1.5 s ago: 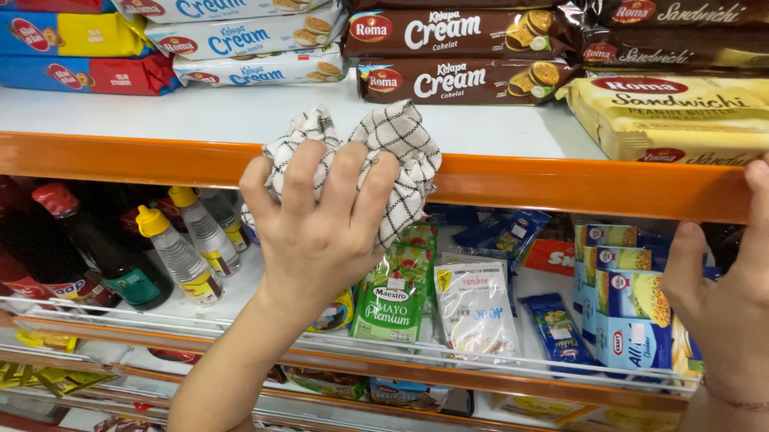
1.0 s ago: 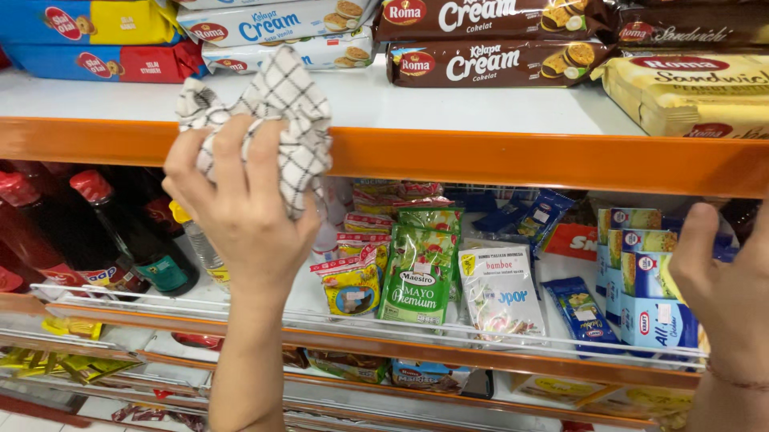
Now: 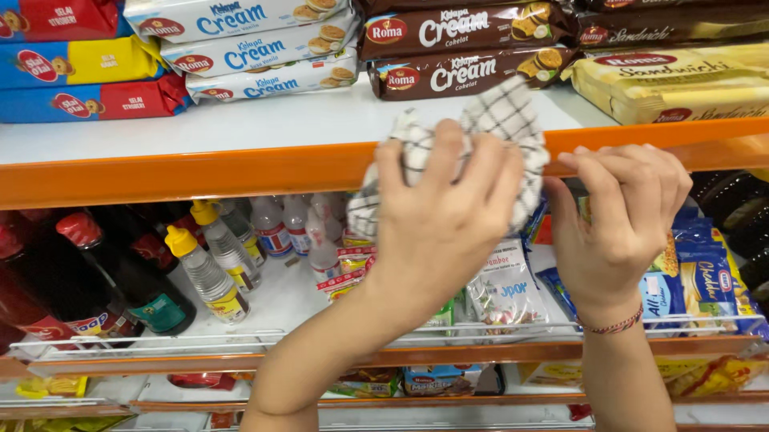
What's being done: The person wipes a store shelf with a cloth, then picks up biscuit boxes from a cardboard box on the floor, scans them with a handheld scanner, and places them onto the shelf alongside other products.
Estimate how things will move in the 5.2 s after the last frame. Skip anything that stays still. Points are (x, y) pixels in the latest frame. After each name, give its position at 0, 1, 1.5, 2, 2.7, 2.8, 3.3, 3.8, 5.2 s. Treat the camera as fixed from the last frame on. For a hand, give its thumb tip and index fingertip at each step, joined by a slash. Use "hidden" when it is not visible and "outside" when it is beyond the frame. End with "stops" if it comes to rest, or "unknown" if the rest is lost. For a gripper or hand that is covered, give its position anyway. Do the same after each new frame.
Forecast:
white checkered cloth: (457, 162) (224, 162) (360, 165) (259, 166) outside outside outside outside (20, 168)
left hand: (496, 179)/(501, 144) (262, 222)/(256, 155) (382, 207)/(398, 164) (290, 202)/(308, 166) (4, 196)/(9, 167) outside outside outside (60, 190)/(51, 177)
right hand: (550, 182)/(570, 166) (426, 210)/(463, 135) (443, 210)/(464, 140) (435, 212)/(465, 135) (189, 198)/(165, 129) (161, 196)/(134, 130) (78, 197)/(42, 139) (113, 207)/(64, 148) (192, 191)/(163, 173)

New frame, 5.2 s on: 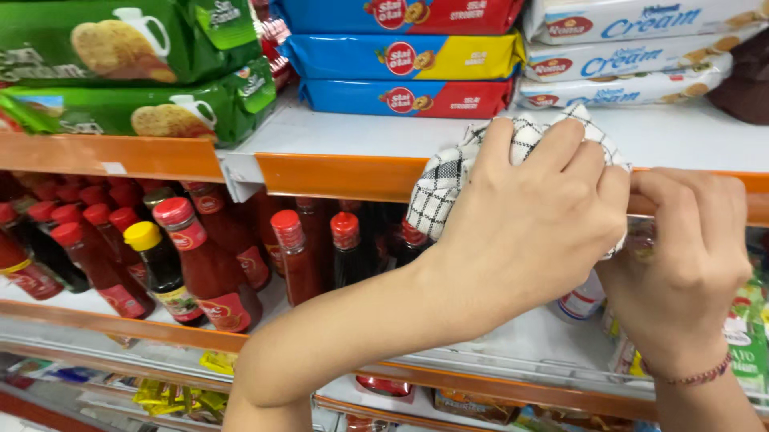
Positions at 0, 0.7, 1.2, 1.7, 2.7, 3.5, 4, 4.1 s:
white checkered cloth: (517, 174) (261, 160) (371, 137) (481, 162) outside outside outside outside
left hand: (593, 208)/(582, 191) (303, 186)/(296, 166) (384, 185)/(402, 114) (524, 188)/(544, 159) outside outside outside outside
right hand: (617, 213)/(638, 194) (564, 214)/(611, 175) (593, 218)/(636, 173) (701, 219)/(761, 167) outside outside outside outside

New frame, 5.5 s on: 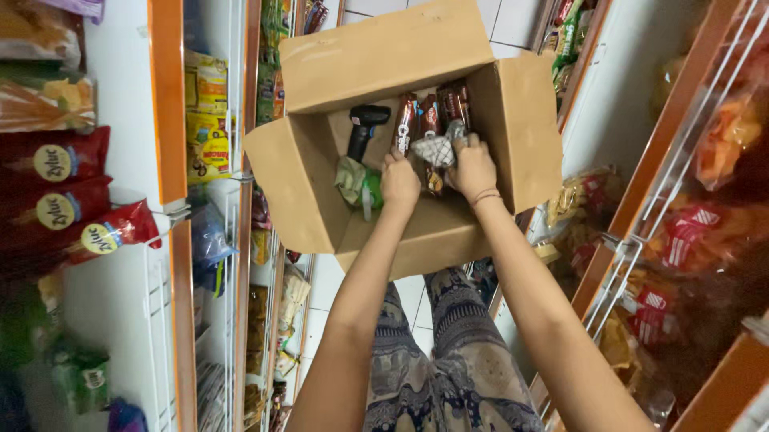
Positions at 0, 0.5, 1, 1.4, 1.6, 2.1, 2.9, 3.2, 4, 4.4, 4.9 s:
white checkered cloth: (434, 150) (427, 177) stops
brown Roma Kelapa Cream biscuit pack: (406, 126) (418, 132) (455, 157) (465, 168) (468, 171) (441, 212) (360, 397) (340, 414) outside outside outside
light green cloth: (352, 180) (352, 180) (352, 180) (359, 189) (365, 197) (391, 234) outside hidden outside outside outside
left hand: (406, 168)/(392, 147) (424, 165)/(404, 154) (431, 175)/(426, 171) (362, 153)/(365, 154) (358, 153)/(361, 153) (366, 271)/(355, 245) outside outside outside outside outside
right hand: (454, 171)/(457, 146) (444, 165)/(452, 137) (479, 132)/(448, 130) (504, 126)/(470, 118) (507, 130)/(473, 123) (471, 168)/(421, 145) (415, 388)/(310, 331) (429, 408)/(304, 353) outside outside outside

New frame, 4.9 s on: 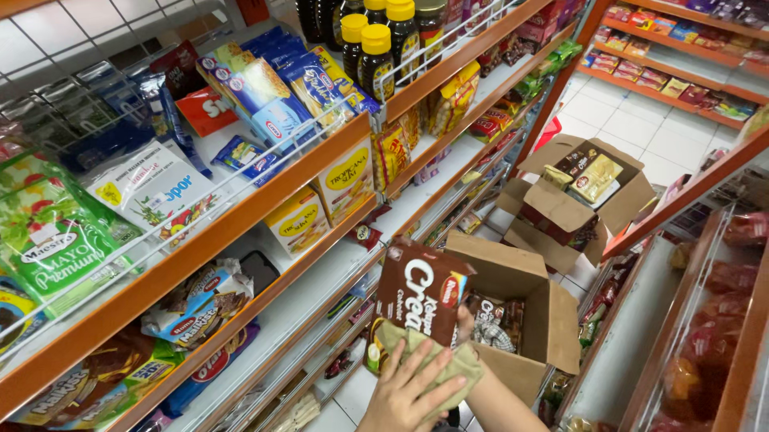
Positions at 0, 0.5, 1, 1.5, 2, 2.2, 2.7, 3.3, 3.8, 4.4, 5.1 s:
white checkered cloth: hidden hidden hidden hidden hidden hidden hidden hidden (534, 274) (540, 295) (599, 245)
brown Roma Kelapa Cream biscuit pack: (418, 312) (422, 321) (344, 348) (327, 374) (289, 378) (275, 413) (310, 408) (522, 271) (624, 293) (615, 305) (593, 290)
light green cloth: (433, 366) (358, 373) (327, 411) (343, 392) (321, 410) (216, 399) (288, 363) (413, 341) (500, 276) (477, 290) (477, 290)
left hand: (445, 406)/(458, 377) (338, 382)/(351, 355) (363, 414)/(335, 372) (354, 427)/(336, 393) outside outside (303, 417)/(293, 380) (399, 323)/(412, 318) (510, 268)/(509, 255) (525, 299)/(540, 285) (595, 293)/(611, 267)
right hand: (460, 307)/(419, 291) (471, 294)/(425, 273) (388, 321)/(366, 290) (356, 340)/(307, 355) (313, 348)/(270, 347) (289, 369)/(246, 376) (321, 361)/(277, 365) (555, 270)/(524, 239) (655, 298)/(630, 275) (646, 309)/(623, 291) (627, 295)/(594, 279)

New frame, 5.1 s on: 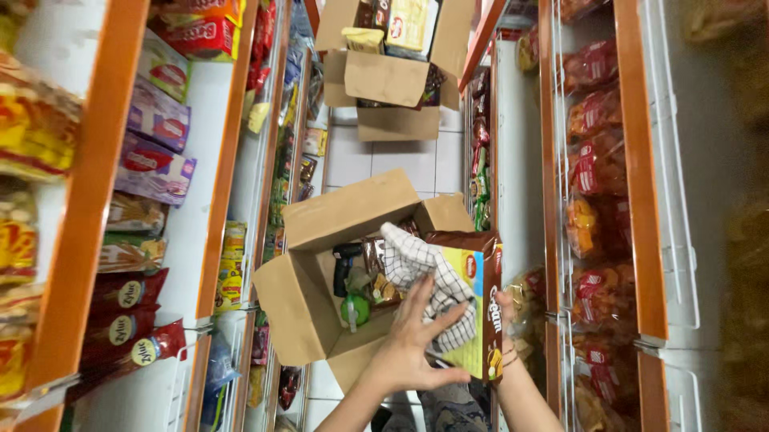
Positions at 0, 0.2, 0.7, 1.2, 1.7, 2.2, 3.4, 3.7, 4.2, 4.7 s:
white checkered cloth: (430, 278) (392, 298) outside outside outside outside (309, 354) (362, 265) (415, 269) (420, 271)
brown Roma Kelapa Cream biscuit pack: (460, 306) (447, 343) (417, 399) (394, 379) (373, 382) (321, 413) (398, 394) (464, 342) (450, 299) (418, 277)
left hand: (457, 361)/(461, 306) (448, 349)/(437, 313) outside outside outside outside (337, 410)/(293, 364) (357, 246)/(360, 246) (414, 260)/(414, 256) (375, 302)/(395, 265)
right hand: (502, 297)/(456, 281) (476, 328)/(431, 307) (451, 394)/(404, 343) (396, 405)/(357, 355) (381, 374)/(353, 335) (391, 376)/(353, 331) (429, 375)/(381, 326) (507, 334)/(465, 303) (440, 328)/(449, 249) (436, 288)/(456, 225)

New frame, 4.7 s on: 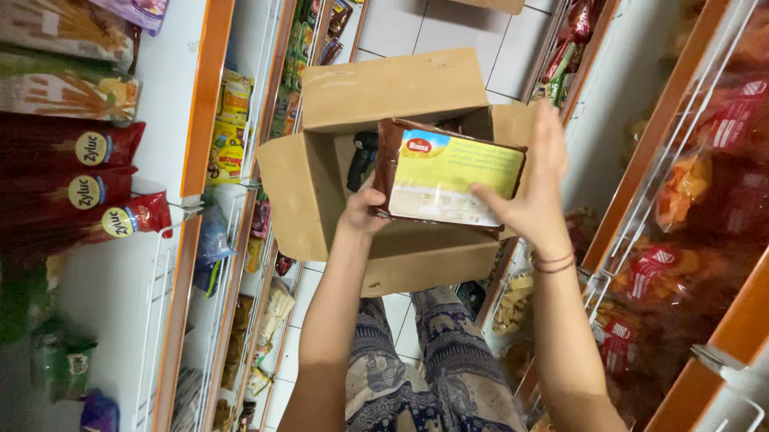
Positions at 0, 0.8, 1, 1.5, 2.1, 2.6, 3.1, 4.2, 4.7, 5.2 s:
brown Roma Kelapa Cream biscuit pack: (449, 175) (491, 145) (493, 144) (493, 139) (412, 163) (395, 186) outside hidden hidden hidden
black handheld barcode scanner: (363, 154) (379, 140) (382, 137) (381, 136) (415, 292) (420, 356) outside hidden hidden hidden
left hand: (382, 196)/(413, 156) (378, 159)/(361, 147) (387, 154)/(362, 142) (391, 153)/(378, 157) (431, 330)/(412, 291) (438, 400)/(414, 350) outside unknown
right hand: (473, 193)/(538, 107) (524, 162)/(535, 139) (527, 164)/(538, 141) (528, 162)/(543, 137) (468, 185)/(476, 145) (465, 216)/(474, 165) outside outside unknown

